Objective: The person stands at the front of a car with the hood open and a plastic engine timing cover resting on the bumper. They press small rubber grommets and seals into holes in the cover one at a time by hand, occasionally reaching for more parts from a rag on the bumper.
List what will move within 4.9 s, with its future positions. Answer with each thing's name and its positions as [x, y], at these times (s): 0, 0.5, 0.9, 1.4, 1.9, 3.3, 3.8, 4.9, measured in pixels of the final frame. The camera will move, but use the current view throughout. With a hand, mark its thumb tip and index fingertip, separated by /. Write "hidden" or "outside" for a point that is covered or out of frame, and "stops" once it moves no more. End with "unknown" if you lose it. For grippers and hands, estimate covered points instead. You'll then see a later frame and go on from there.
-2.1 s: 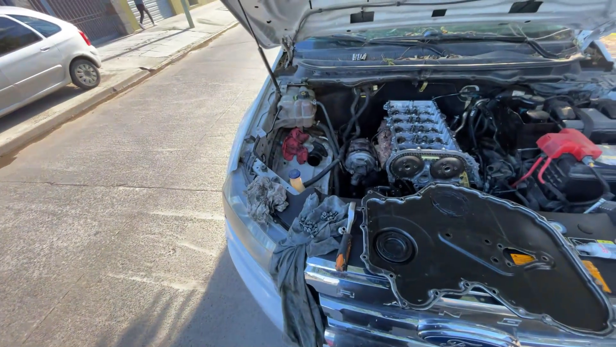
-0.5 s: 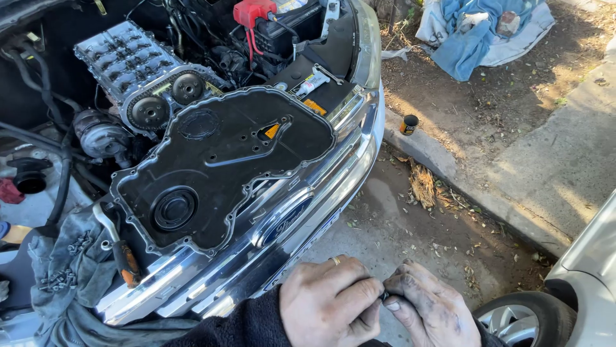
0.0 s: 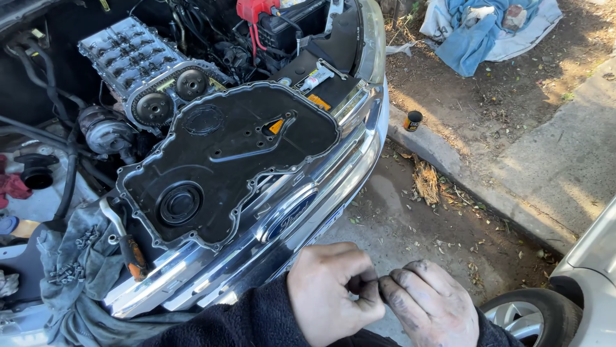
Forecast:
small dark metal bolt: [384, 290] [377, 290] [377, 294] [372, 290] [377, 285] [386, 281] [383, 272] [390, 293]
left hand: [368, 291]/[361, 290] [363, 296]/[368, 286] [363, 299]/[361, 293] [360, 281]/[350, 283] [367, 293]/[362, 286] [388, 287]/[375, 279] [383, 278]/[377, 271] [383, 293]/[378, 283]
right hand: [385, 297]/[380, 280] [382, 304]/[385, 289] [382, 305]/[383, 289] [375, 302]/[379, 285] [375, 301]/[376, 282] [385, 299]/[395, 287] [378, 304]/[383, 303] [399, 309]/[400, 294]

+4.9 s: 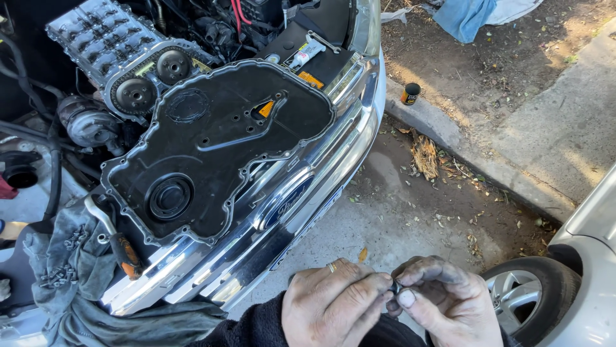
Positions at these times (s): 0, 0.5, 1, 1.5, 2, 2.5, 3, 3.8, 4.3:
small dark metal bolt: [395, 287] [375, 299] [382, 297] [379, 302] [380, 301] [361, 307] [218, 300] [75, 245] hidden
left hand: [388, 291]/[382, 280] [363, 307]/[358, 308] [366, 306]/[370, 298] [360, 303]/[361, 308] [366, 297]/[358, 286] [348, 318]/[344, 311] [204, 307]/[208, 299] [73, 252]/[75, 248] [95, 240]/[95, 237]
right hand: [404, 301]/[405, 286] [377, 325]/[381, 311] [386, 313]/[396, 298] [379, 312]/[390, 302] [385, 323]/[393, 312] [386, 330]/[378, 317] [294, 306]/[278, 282] [281, 292]/[270, 278] [304, 267]/[297, 271]

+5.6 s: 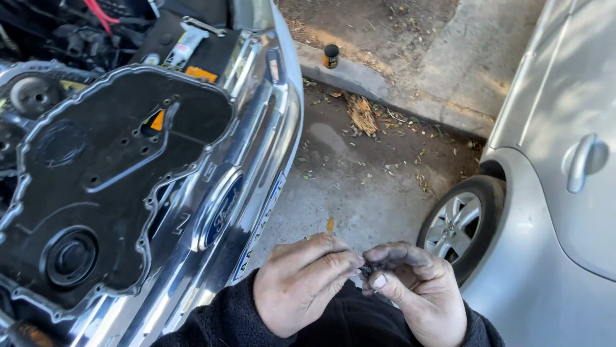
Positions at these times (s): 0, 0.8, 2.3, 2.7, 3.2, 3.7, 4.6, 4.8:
small dark metal bolt: [365, 271] [379, 274] [383, 278] [378, 285] [370, 295] [379, 280] [379, 295] [373, 285]
left hand: [353, 273]/[358, 259] [371, 284]/[371, 269] [368, 281]/[368, 270] [364, 296]/[364, 288] [361, 304]/[354, 305] [368, 288]/[362, 287] [366, 294]/[370, 285] [354, 286]/[361, 275]
right hand: [374, 282]/[371, 261] [385, 286]/[382, 267] [390, 285]/[393, 272] [381, 295]/[387, 282] [372, 306]/[374, 297] [384, 286]/[388, 272] [390, 254]/[388, 233] [389, 288]/[385, 263]

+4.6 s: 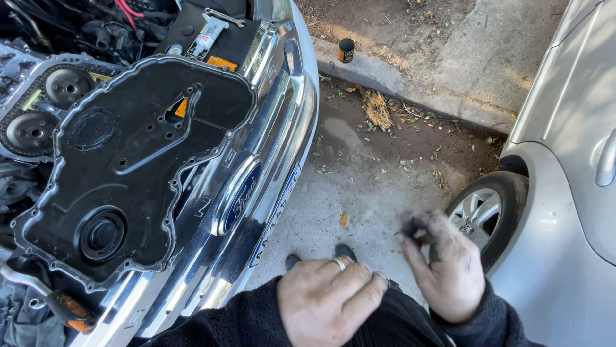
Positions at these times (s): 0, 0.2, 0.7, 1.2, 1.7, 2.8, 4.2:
small dark metal bolt: [387, 283] [382, 273] [385, 273] [387, 273] [382, 275] [366, 281] [343, 291]
left hand: [374, 282]/[378, 273] [362, 273]/[370, 263] [377, 288]/[384, 277] [372, 274]/[377, 265] [374, 275]/[370, 273] [361, 287]/[356, 271] [317, 303]/[326, 294]
right hand: [400, 245]/[399, 224] [398, 278]/[394, 253] [398, 279]/[392, 279] [404, 276]/[392, 266] [388, 286]/[390, 270] [375, 287]/[377, 277] [362, 294]/[359, 285]

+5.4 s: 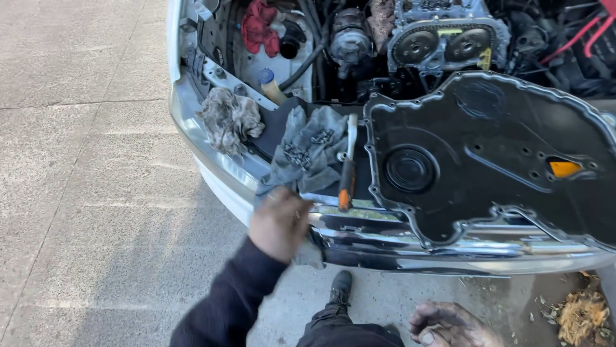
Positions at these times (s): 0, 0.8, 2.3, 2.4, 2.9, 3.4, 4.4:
left hand: [305, 208]/[309, 207] [315, 148]/[309, 149] outside outside outside outside outside
right hand: [427, 337]/[425, 311] [403, 319]/[398, 299] outside outside outside outside outside

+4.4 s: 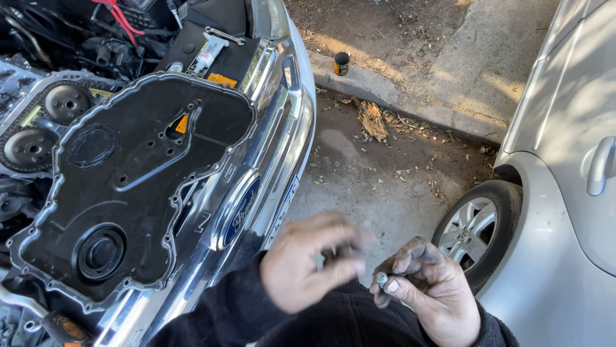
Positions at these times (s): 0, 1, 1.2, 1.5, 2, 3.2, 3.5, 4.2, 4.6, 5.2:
small silver-headed bolt: [381, 280] [378, 256] [378, 258] [373, 277] [372, 265] [381, 272] [383, 268] [372, 285] [370, 288] [379, 286]
left hand: [364, 267]/[367, 248] [369, 267]/[372, 257] [368, 269]/[370, 261] [372, 265]/[366, 270] [360, 268]/[371, 255] [372, 276]/[382, 260] [371, 274]/[376, 257] [362, 296]/[362, 291] [365, 272]/[369, 278] [371, 285]/[368, 279]
right hand: [389, 283]/[398, 269] [382, 272]/[394, 263] [385, 273]/[389, 265] [383, 286]/[377, 283] [381, 268]/[373, 283] [392, 275]/[381, 263] [395, 266]/[382, 270] [376, 296]/[381, 283] [373, 298]/[379, 289] [389, 297]/[385, 287]

